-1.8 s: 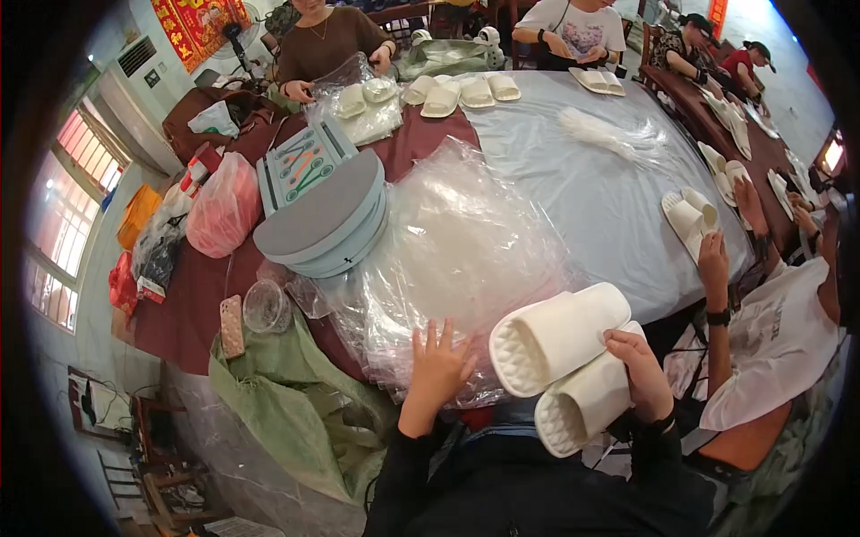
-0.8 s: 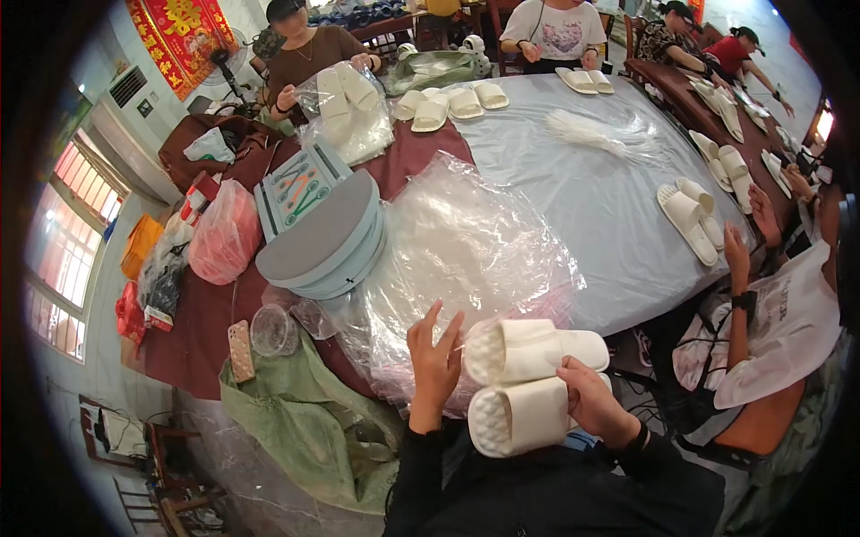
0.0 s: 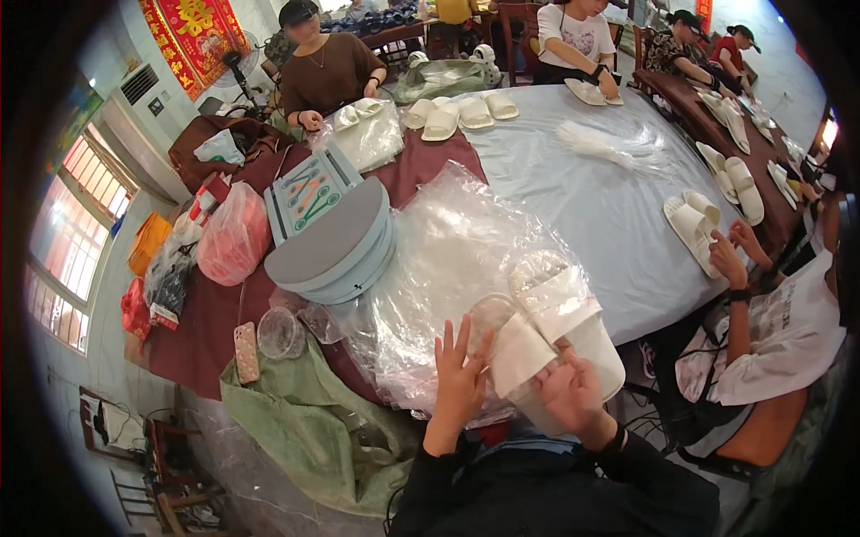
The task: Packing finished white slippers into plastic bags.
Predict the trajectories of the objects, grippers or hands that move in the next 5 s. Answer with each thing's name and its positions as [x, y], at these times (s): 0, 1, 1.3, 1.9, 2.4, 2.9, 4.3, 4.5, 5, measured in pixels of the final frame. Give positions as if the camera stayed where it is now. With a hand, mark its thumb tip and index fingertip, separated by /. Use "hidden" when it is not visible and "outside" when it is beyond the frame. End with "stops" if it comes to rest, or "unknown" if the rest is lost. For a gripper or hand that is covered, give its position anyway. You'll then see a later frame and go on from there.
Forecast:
pair of white slippers: [544, 338] [499, 304] [494, 300] [478, 301] [461, 309] [457, 302] [449, 302] [438, 301] [437, 308]
clear plastic bag: [484, 295] [477, 296] [478, 296] [481, 301] [468, 304] [464, 308] [459, 311] [450, 310] [445, 316]
left hand: [479, 366]/[490, 331] [456, 368]/[412, 343] [457, 363]/[431, 343] [460, 360]/[456, 342] [443, 358]/[456, 346] [460, 363]/[468, 353] [464, 366]/[469, 356] [448, 366]/[451, 349] [459, 373]/[467, 361]
right hand: [570, 353]/[548, 332] [525, 318]/[505, 299] [525, 316]/[505, 297] [499, 298]/[479, 286] [486, 360]/[477, 337] [480, 367]/[469, 339] [504, 383]/[490, 350] [571, 456]/[532, 456] [508, 355]/[503, 332]

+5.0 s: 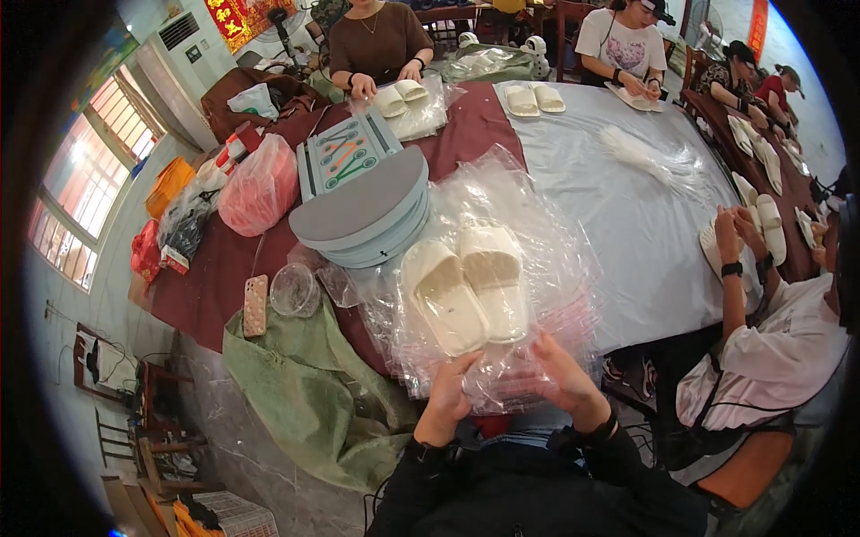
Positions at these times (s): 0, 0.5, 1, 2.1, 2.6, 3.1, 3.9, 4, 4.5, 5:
pair of white slippers: [466, 286] [475, 293] [477, 299] [481, 312] [476, 320] [483, 315] [357, 346] [349, 359] [297, 397] hidden
clear plastic bag: [473, 295] [478, 298] [475, 305] [481, 312] [475, 320] [481, 321] [356, 351] [349, 366] [304, 400] [324, 403]
green woven sack: [317, 389] [317, 389] [317, 389] [317, 389] [317, 389] [317, 389] [293, 390] [283, 400] [296, 400] [307, 389]
left hand: [478, 355]/[487, 345] [504, 362]/[520, 360] [507, 356]/[520, 345] [545, 380]/[533, 364] [543, 386]/[521, 358] [347, 367]/[318, 361] [285, 433]/[264, 425] [274, 447]/[254, 442] [246, 446]/[234, 448] [332, 359]/[299, 349]
right hand: [531, 346]/[527, 322] [511, 377]/[531, 329] [523, 392]/[510, 368] [539, 358]/[518, 366] [539, 366]/[518, 365] [537, 380]/[524, 353] [417, 439]/[402, 408] [397, 435]/[386, 405] [351, 443]/[344, 397] [376, 523]/[364, 518]

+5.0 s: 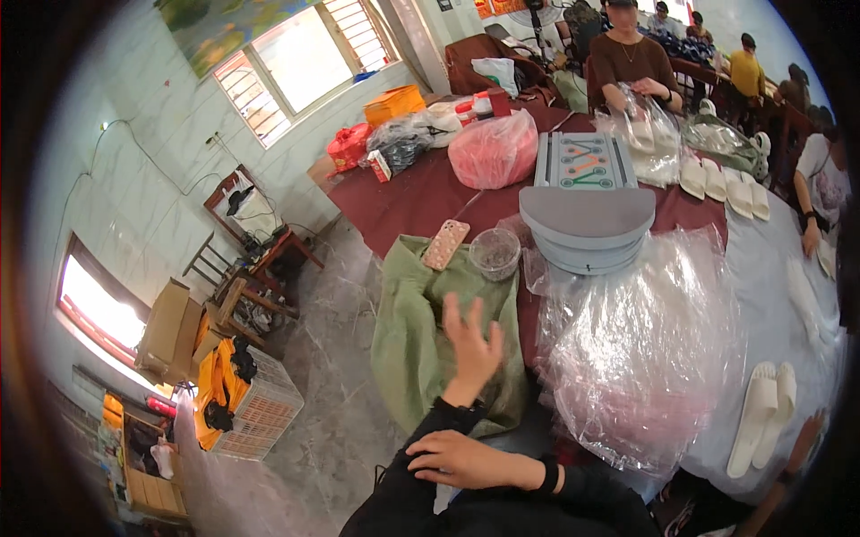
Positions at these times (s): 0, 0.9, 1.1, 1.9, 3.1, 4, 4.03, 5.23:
pair of white slippers: [762, 416] [762, 416] [762, 416] [762, 416] [762, 416] [761, 412] [760, 409] [782, 418]
clear plastic bag: [453, 356] [479, 377] stops
left hand: [493, 325]/[475, 300] [609, 373]/[617, 356] [605, 367]/[611, 350] [605, 370]/[613, 354] [622, 407]/[632, 390] [604, 403]/[614, 389] [604, 401]/[614, 388] [610, 378]/[617, 366]
right hand: [422, 475]/[416, 465] [430, 457]/[447, 447] [432, 458]/[448, 450] [430, 458]/[445, 449] [437, 463]/[446, 452] [753, 409]/[756, 403] [754, 406]/[757, 400] [778, 433]/[792, 419]

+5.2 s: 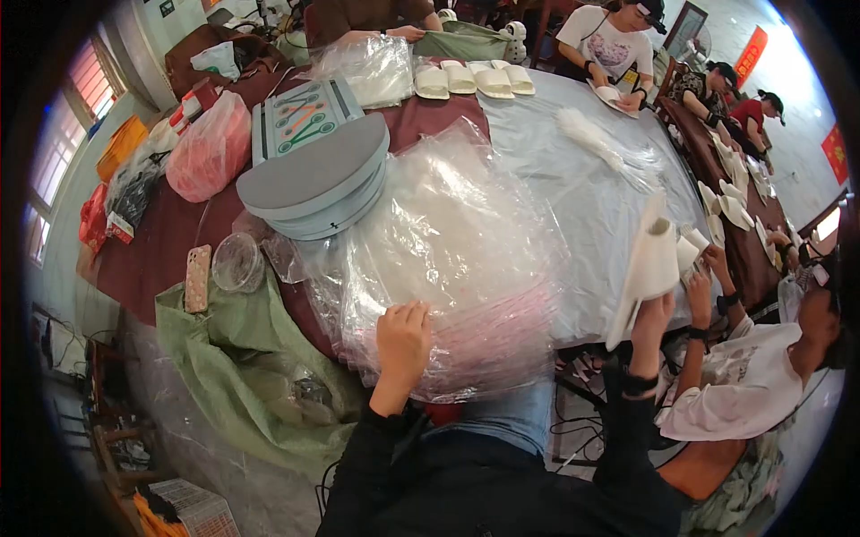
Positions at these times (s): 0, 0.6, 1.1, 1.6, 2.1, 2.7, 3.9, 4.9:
pair of white slippers: [648, 266] [482, 374] [512, 339] [503, 340] [502, 338] [509, 341] [477, 275] [398, 278]
left hand: [427, 319]/[426, 305] [423, 303]/[413, 286] [426, 304]/[419, 275] [416, 297]/[407, 271] [425, 299]/[415, 269] [430, 302]/[430, 276] [427, 317]/[412, 295] [442, 324]/[444, 302]
right hand: [653, 280]/[661, 260] [515, 405]/[502, 373] [504, 367]/[515, 344] [501, 374]/[507, 353] [497, 370]/[505, 355] [510, 368]/[511, 350] [476, 321]/[483, 289] [481, 364]/[530, 315]

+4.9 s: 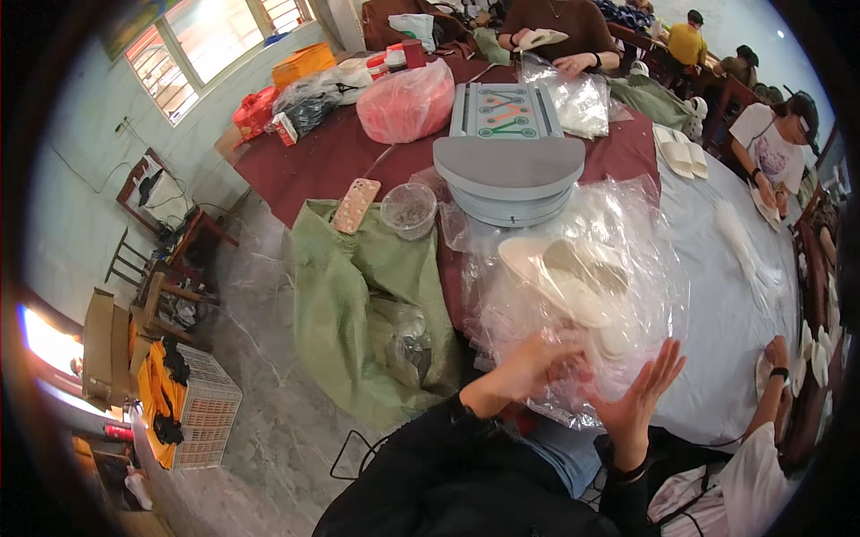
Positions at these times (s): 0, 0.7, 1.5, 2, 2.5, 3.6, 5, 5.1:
pair of white slippers: [571, 285] [591, 289] [366, 303] hidden hidden hidden hidden hidden
pair of white slippers: [765, 376] [765, 376] [765, 376] [765, 376] [765, 376] [710, 343] [678, 412] [659, 403]
clear plastic bag: [575, 302] [593, 296] [376, 307] hidden hidden hidden hidden hidden
left hand: [573, 343]/[581, 325] [457, 313]/[455, 297] [324, 336]/[282, 336] [393, 332]/[352, 305] [576, 350]/[579, 327] [570, 363]/[579, 345] [582, 348]/[586, 337] [582, 352]/[588, 338]
right hand: [587, 390]/[654, 360] [633, 345]/[639, 329] [406, 351]/[426, 322] [535, 323]/[554, 291] [572, 357]/[582, 328] [701, 341]/[713, 333] [692, 421]/[681, 398] [677, 415]/[671, 398]

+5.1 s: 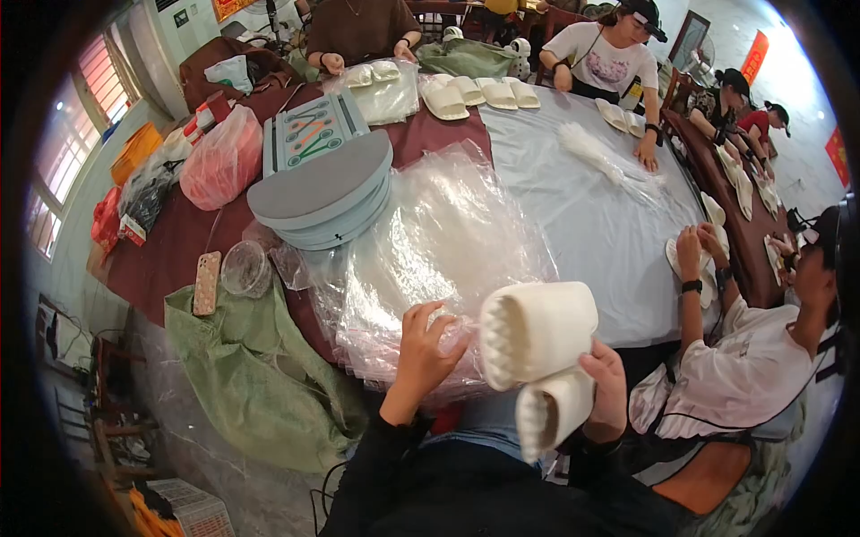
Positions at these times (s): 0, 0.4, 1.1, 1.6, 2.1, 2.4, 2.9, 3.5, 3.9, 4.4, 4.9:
pair of white slippers: [543, 360] [507, 398] [524, 302] [521, 315] [505, 278] [513, 291] [470, 304] [443, 301] [441, 313] [419, 298] [398, 287]
clear plastic bag: [443, 266] [445, 265] [436, 267] [458, 274] [454, 249] [475, 254] [455, 264] [434, 250] [449, 270] [434, 279] [424, 290]
left hand: [457, 334]/[455, 318] [419, 313]/[419, 298] [445, 334]/[450, 296] [467, 347]/[487, 312] [487, 376]/[520, 343] [485, 369]/[468, 327] [450, 313]/[451, 293] [436, 322]/[444, 305] [437, 326]/[465, 319] [395, 318]/[426, 305] [355, 315]/[383, 293]
right hand: [581, 355]/[565, 342] [537, 384]/[541, 391] [561, 312]/[538, 295] [527, 347]/[515, 322] [548, 332]/[522, 287] [545, 309]/[529, 277] [508, 305]/[490, 277] [498, 302]/[472, 282] [485, 297]/[455, 286] [461, 301]/[454, 268] [461, 347]/[487, 291]

